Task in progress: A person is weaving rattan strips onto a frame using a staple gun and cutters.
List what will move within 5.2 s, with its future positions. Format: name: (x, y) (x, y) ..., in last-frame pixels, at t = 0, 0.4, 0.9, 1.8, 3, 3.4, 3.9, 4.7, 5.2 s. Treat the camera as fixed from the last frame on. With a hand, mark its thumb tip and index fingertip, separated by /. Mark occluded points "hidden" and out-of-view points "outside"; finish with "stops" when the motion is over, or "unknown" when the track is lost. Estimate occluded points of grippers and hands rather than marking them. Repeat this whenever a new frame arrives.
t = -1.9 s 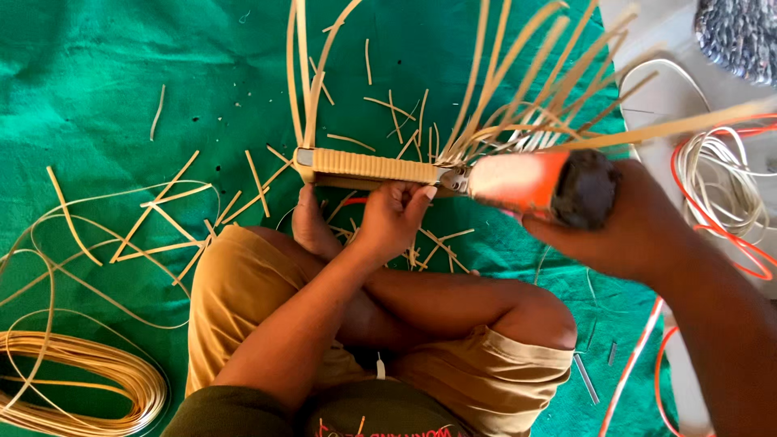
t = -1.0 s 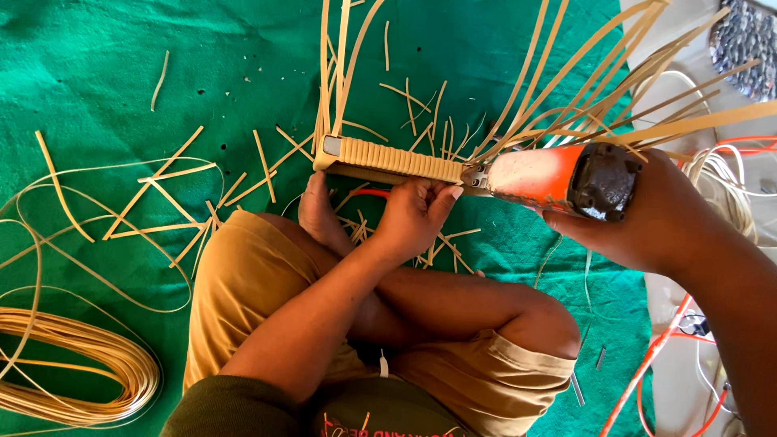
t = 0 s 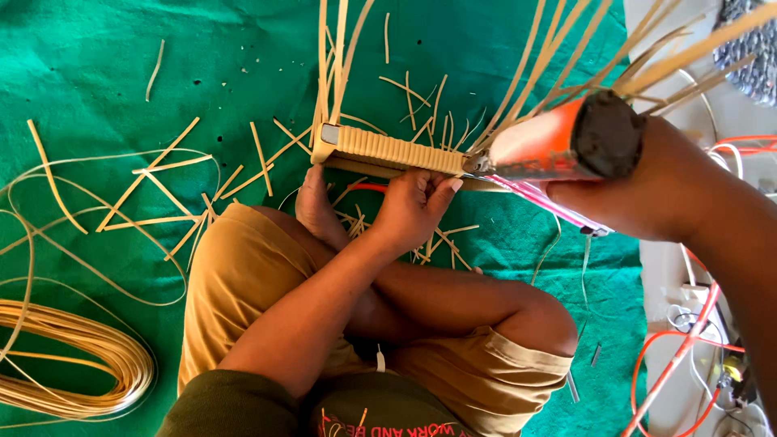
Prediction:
orange pneumatic staple gun: (561, 146) (556, 155) (601, 168) (558, 171) (493, 221) (504, 235) (504, 235) hidden hidden
rattan-woven metal frame: (435, 164) (436, 160) (437, 161) (435, 160) (431, 134) (431, 130) (431, 134) (434, 135) (434, 141)
orange-handled cutters: (370, 188) (370, 188) (370, 188) (370, 188) (370, 188) (407, 194) (460, 242) (492, 195) (494, 204)
left hand: (455, 181)/(434, 204) (455, 182)/(436, 206) (453, 180)/(434, 202) (454, 182)/(427, 206) (453, 151)/(448, 160) (454, 150)/(447, 159) (446, 150)/(442, 160) (452, 155)/(450, 160) (446, 157)/(443, 162)
right hand: (558, 188)/(554, 161) (544, 197)/(533, 162) (578, 210)/(587, 172) (544, 216)/(547, 180) (443, 236)/(456, 209) (392, 211)/(407, 199) (440, 219)/(445, 219) (468, 213)/(494, 168) (470, 215)/(495, 170)

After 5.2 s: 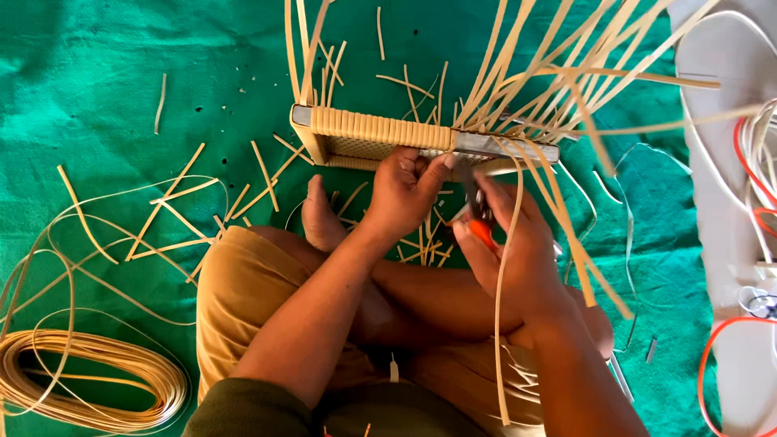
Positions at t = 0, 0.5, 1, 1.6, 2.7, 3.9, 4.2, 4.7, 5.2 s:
orange pneumatic staple gun: hidden (496, 225) (489, 219) (540, 219) (559, 138) (578, 137) (550, 145) (556, 146) (556, 135)
orange-handled cutters: (476, 212) (405, 188) (363, 173) stops
left hand: (439, 157)/(438, 162) (444, 154)/(440, 161) (442, 149)/(440, 155) (437, 156)/(435, 165) (443, 173)/(450, 163) (441, 165)/(444, 164) stops
right hand: (459, 222)/(480, 171) (437, 226)/(439, 214) (465, 231)/(485, 213) (541, 260)/(562, 237) (542, 187)/(567, 164) (569, 194)/(584, 162) (532, 185)/(558, 172) (532, 195)/(546, 174) (541, 191)/(555, 150)

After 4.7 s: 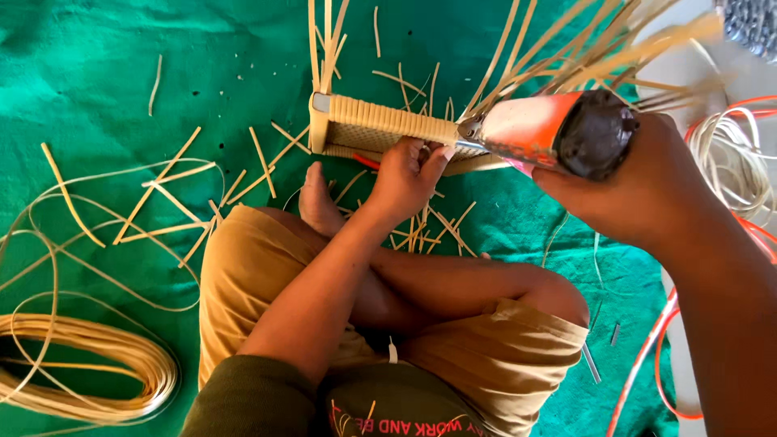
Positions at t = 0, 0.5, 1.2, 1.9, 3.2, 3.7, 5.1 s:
orange pneumatic staple gun: (552, 131) (546, 123) (532, 115) (554, 123) (543, 117) (537, 112) (542, 200)
right hand: (535, 170)/(546, 153) (540, 168)/(551, 135) (536, 149)/(573, 155) (534, 151)/(539, 113) (542, 155)/(549, 136) (535, 146)/(538, 109) (394, 208)/(396, 182)

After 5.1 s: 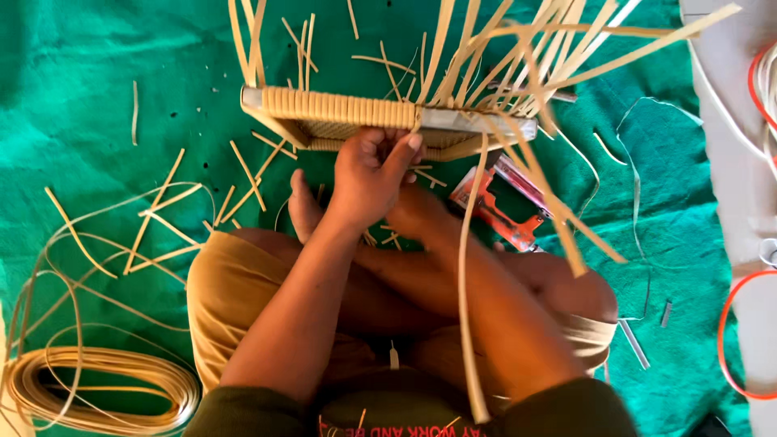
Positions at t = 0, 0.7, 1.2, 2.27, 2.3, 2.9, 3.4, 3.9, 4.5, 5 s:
rattan-woven metal frame: (391, 121) (394, 123) (392, 126) (394, 126) (395, 126) (396, 124) (397, 126) (396, 128) (386, 130) (407, 144)
orange-handled cutters: hidden (436, 252) (470, 214) (444, 170) (446, 172) (454, 177) (454, 219) (437, 239) (448, 238) (448, 238)
left hand: (414, 137)/(418, 148) (415, 144)/(418, 145) (417, 145)/(423, 153) (416, 147)/(419, 149) (415, 147)/(418, 151) (419, 146)/(420, 154) (419, 145)/(418, 165) (422, 148)/(422, 155) (399, 120)/(426, 140) (416, 140)/(403, 102)
right hand: (388, 206)/(389, 177) (444, 246)/(457, 264) (447, 226)/(463, 216) (426, 184)/(438, 145) (426, 186)/(439, 145) (449, 187)/(458, 139) (434, 224)/(437, 183) (421, 209)/(414, 191) (474, 111)/(452, 143) (478, 107)/(460, 139)

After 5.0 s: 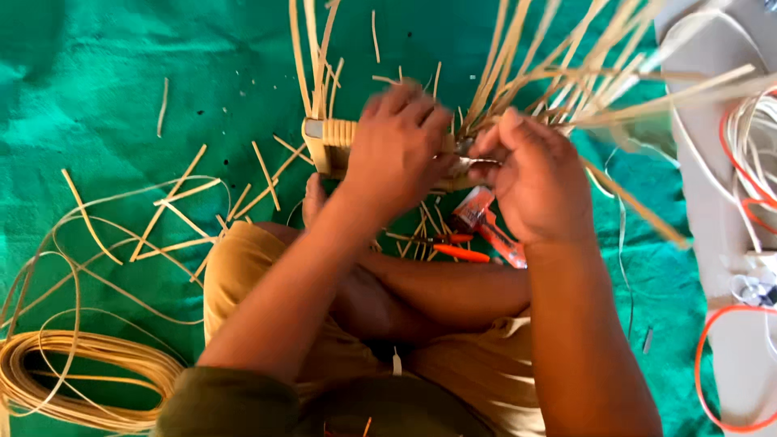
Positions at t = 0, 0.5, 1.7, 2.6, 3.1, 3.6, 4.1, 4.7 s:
orange pneumatic staple gun: (483, 221) (483, 221) (483, 221) (574, 207) (562, 150) (542, 139) (544, 138) (573, 206)
rattan-woven metal frame: (437, 148) (435, 129) (429, 137) (433, 145) (433, 158) stops
left hand: (444, 146)/(439, 110) (446, 131)/(438, 118) (449, 151)/(450, 164) (453, 159)/(432, 188) (454, 175)/(447, 195) (455, 175)/(459, 192) (457, 170)/(427, 194) (453, 171)/(429, 199)
right hand: (507, 118)/(487, 145) (496, 78)/(468, 114) (484, 200)/(482, 201) (576, 248)/(582, 221) (561, 197)/(570, 197) (549, 188)/(549, 165) (552, 176)/(569, 174) (591, 241)/(605, 222)

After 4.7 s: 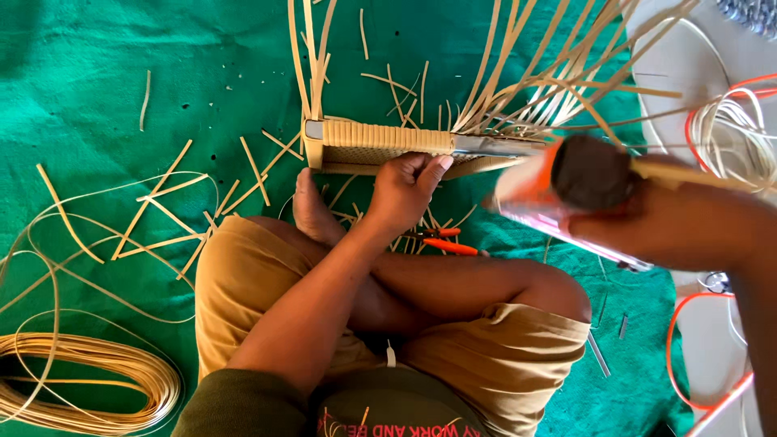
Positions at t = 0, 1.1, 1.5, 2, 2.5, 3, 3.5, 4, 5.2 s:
orange pneumatic staple gun: (561, 185) (593, 167) (560, 123) (547, 123) (543, 130) (572, 180) (562, 200) (551, 194) (586, 141)
rattan-woven metal frame: (427, 147) (422, 146) (424, 138) (423, 139) (422, 145) (424, 143) (431, 147) (439, 123) (422, 125)
left hand: (444, 159)/(421, 187) (447, 163)/(446, 182) (446, 154)/(426, 189) (444, 154)/(424, 187) (441, 158)/(429, 189) (438, 159)/(420, 193) (441, 162)/(438, 129) (475, 109)/(456, 107) (444, 140)/(427, 170)
right hand: (575, 223)/(585, 207) (583, 216)/(577, 206) (547, 170)/(566, 204) (536, 168)/(548, 193) (536, 175)/(551, 199) (573, 220)/(586, 217) (560, 229)/(564, 237) (553, 226)/(559, 227) (566, 164)/(569, 175)

